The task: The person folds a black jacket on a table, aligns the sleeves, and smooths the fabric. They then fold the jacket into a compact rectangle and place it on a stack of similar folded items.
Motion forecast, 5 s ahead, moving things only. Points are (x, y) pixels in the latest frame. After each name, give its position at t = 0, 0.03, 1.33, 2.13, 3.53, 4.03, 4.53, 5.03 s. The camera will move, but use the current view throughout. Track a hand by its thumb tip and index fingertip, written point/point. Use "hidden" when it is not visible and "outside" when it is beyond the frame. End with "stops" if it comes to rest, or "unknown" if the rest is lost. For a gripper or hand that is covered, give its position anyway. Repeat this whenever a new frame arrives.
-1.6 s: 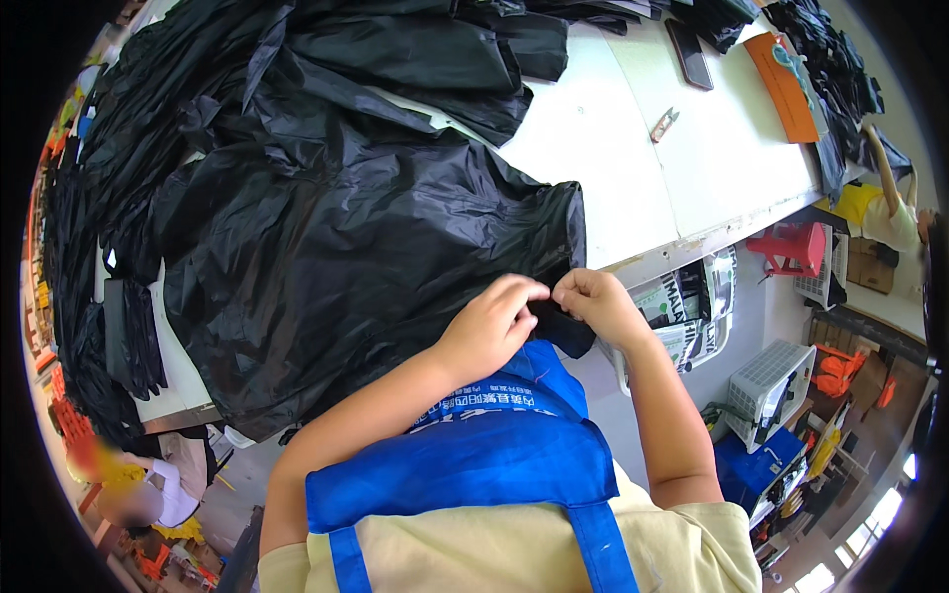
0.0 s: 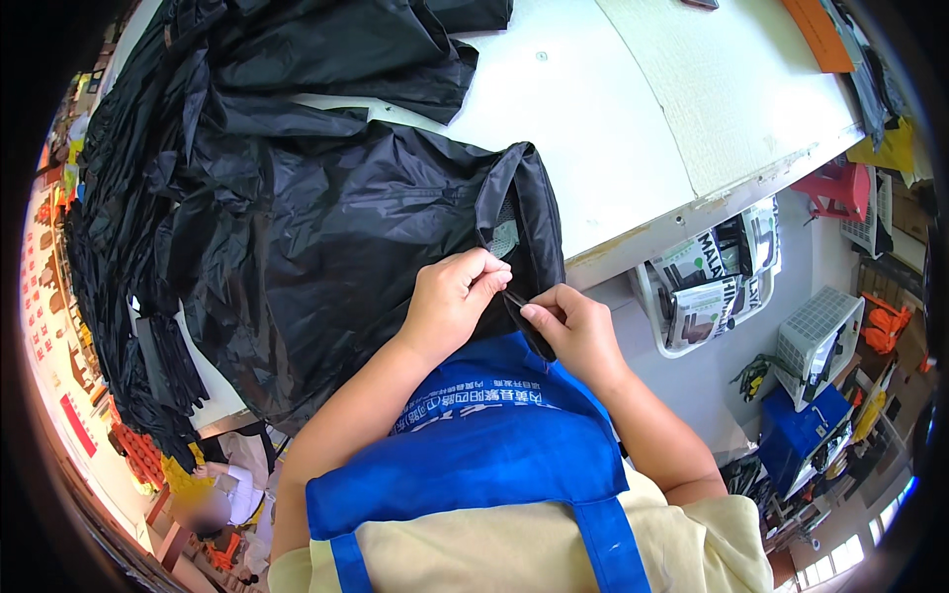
black jacket: (356, 259) (357, 259) (357, 267) (333, 247) (347, 258) (332, 273) (323, 265) (310, 263)
small thread snips: (516, 301) (515, 301) (579, 268) (589, 226) (628, 156) (649, 178) stops
left hand: (506, 275)/(501, 274) (506, 275)/(501, 274) (261, 433)/(256, 424) (486, 290)/(498, 284) (406, 332)/(387, 304) (391, 350)/(392, 338) (401, 321)/(391, 315) (395, 314)/(384, 308)
right hand: (526, 309)/(537, 308) (524, 308)/(536, 308) (562, 280)/(574, 273) (570, 240)/(584, 221) (579, 201)/(597, 173) (494, 272)/(498, 233) (509, 245)/(510, 210) (500, 233)/(501, 194)

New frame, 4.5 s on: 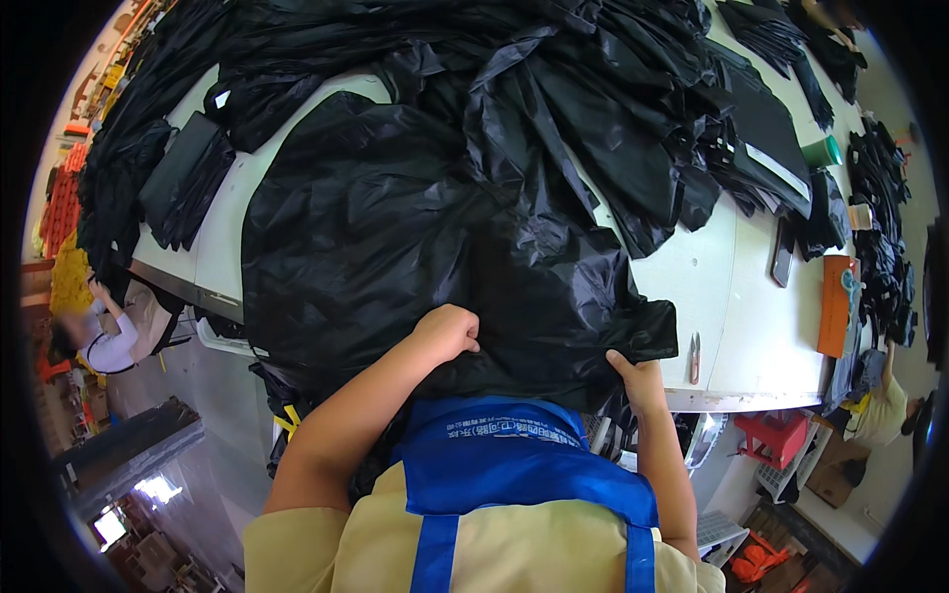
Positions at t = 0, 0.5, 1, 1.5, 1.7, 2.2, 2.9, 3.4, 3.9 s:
black jacket: (452, 259) (441, 248) (445, 232) (451, 258) (453, 256) (427, 245) (408, 252) (405, 249) (415, 250)
left hand: (475, 350)/(469, 339) (472, 341)/(466, 330) (498, 318)/(494, 307) (346, 378)/(324, 359) (319, 353)/(317, 342) (305, 300)/(299, 288) (307, 394)/(311, 364) (293, 345)/(295, 333) (301, 353)/(294, 345)
right hand: (609, 354)/(616, 333) (613, 344)/(622, 321) (655, 303)/(660, 300) (710, 255)/(752, 252) (496, 395)/(474, 377) (436, 351)/(432, 333) (443, 331)/(443, 321) (438, 325)/(449, 321) (437, 355)/(439, 348)

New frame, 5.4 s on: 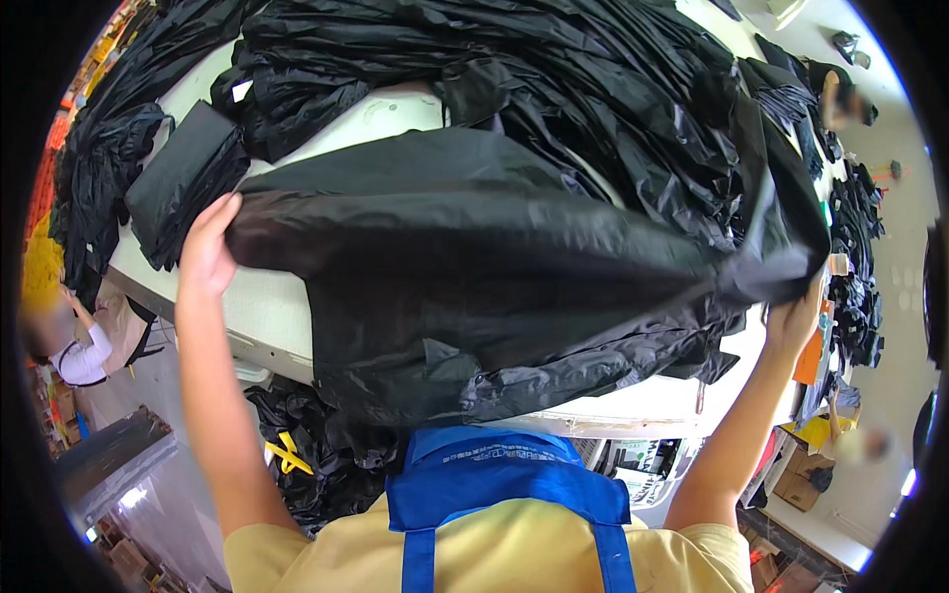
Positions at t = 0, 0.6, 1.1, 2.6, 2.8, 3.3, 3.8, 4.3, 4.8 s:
black jacket: (504, 289) (533, 207) hidden (478, 230) (506, 250) (518, 248) (513, 271) (539, 199) (498, 234)
left hand: (243, 198)/(259, 190) outside unknown
right hand: (808, 267)/(799, 243) (919, 193)/(916, 187) unknown

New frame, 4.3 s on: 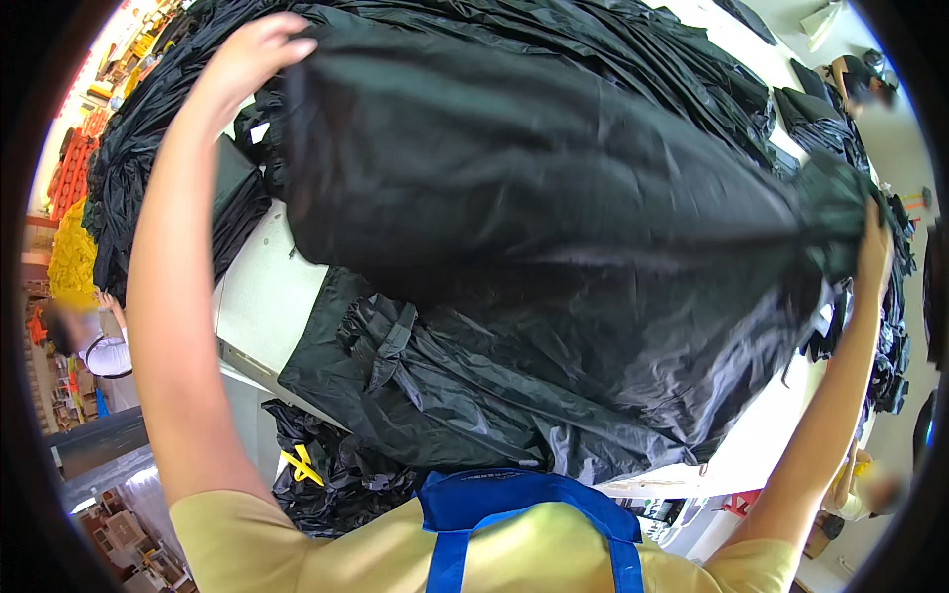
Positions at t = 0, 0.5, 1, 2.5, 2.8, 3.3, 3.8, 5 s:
black jacket: (549, 267) (509, 296) (509, 332) (557, 363) (543, 340) (507, 339) (513, 330) (492, 357)
left hand: (309, 46)/(309, 27) (295, 319)/(281, 300) (407, 380)/(390, 340) (519, 529)/(549, 528) (380, 409)/(373, 348) (312, 335)/(319, 353) (319, 359)/(329, 355) (296, 386)/(316, 368)
right hand: (869, 200)/(868, 203) (621, 383)/(641, 348) (440, 394)/(447, 385) (552, 452)/(559, 439) (487, 475)/(506, 427) (537, 488)/(519, 471) (621, 409)/(652, 397) (553, 510)/(534, 507)

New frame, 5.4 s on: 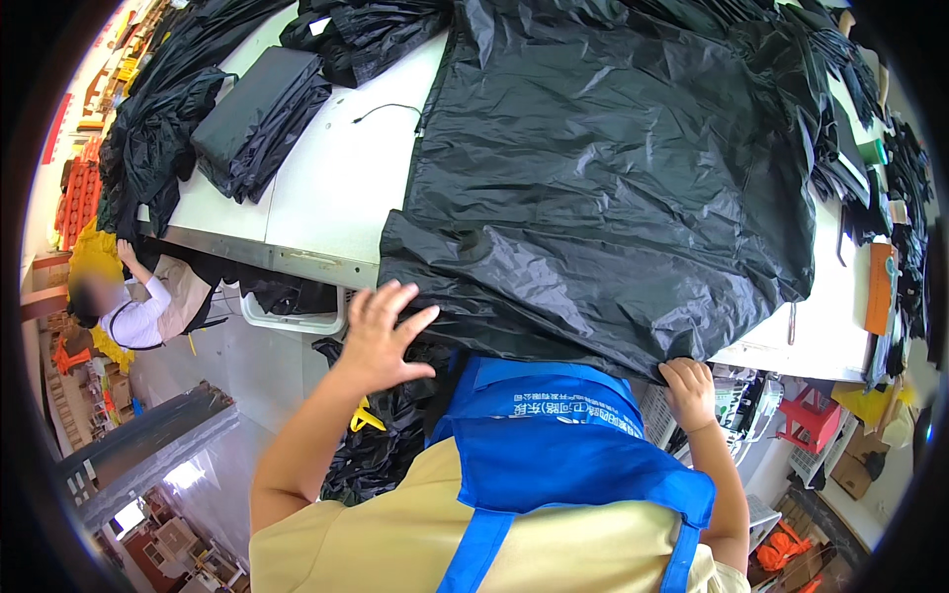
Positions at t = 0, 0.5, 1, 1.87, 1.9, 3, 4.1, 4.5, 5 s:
black jacket: (608, 193) (603, 185) (608, 190) (625, 191) (625, 191) (676, 146) (664, 203) (667, 210) (673, 207)
left hand: (421, 355)/(427, 304) (393, 198)/(387, 176) (402, 229)/(393, 219) (492, 119)/(490, 84) (481, 111)/(476, 79) (702, 175)/(706, 148) (688, 105)/(673, 104) (668, 105)/(665, 100) (665, 85)/(670, 85)
right hand: (672, 386)/(666, 369) (761, 269)/(763, 246) (701, 205)/(711, 200) (729, 196)/(743, 168) (732, 192)/(748, 168) (685, 123)/(668, 86) (783, 258)/(785, 256) (791, 281)/(791, 265) (791, 290)/(796, 268)

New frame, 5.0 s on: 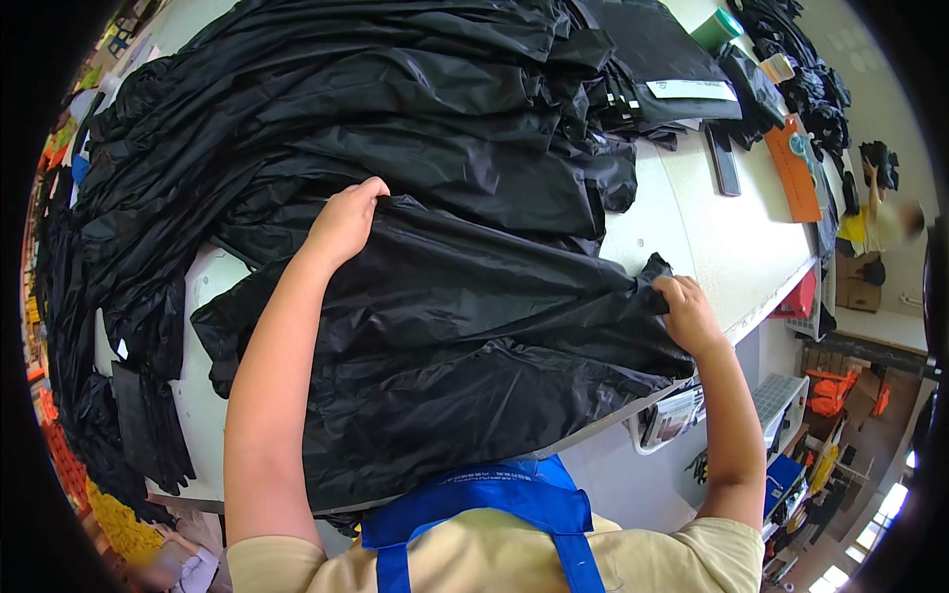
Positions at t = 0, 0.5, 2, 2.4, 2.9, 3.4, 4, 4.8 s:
black jacket: (452, 341) (468, 340) (454, 369) (389, 419) (411, 432) (436, 432) (460, 413) (465, 411)
left hand: (371, 200)/(379, 192) (386, 207)/(385, 189) (344, 477)/(302, 434) (386, 491)/(347, 438) (416, 513)/(427, 500) (465, 517)/(466, 512) (499, 490)/(495, 483) (504, 492)/(499, 480)
right hand: (657, 313)/(652, 288) (638, 277)/(642, 273) (343, 443)/(339, 392) (473, 477)/(444, 447) (496, 490)/(478, 460) (504, 509)/(511, 511) (533, 495)/(549, 492) (567, 505)/(559, 420)

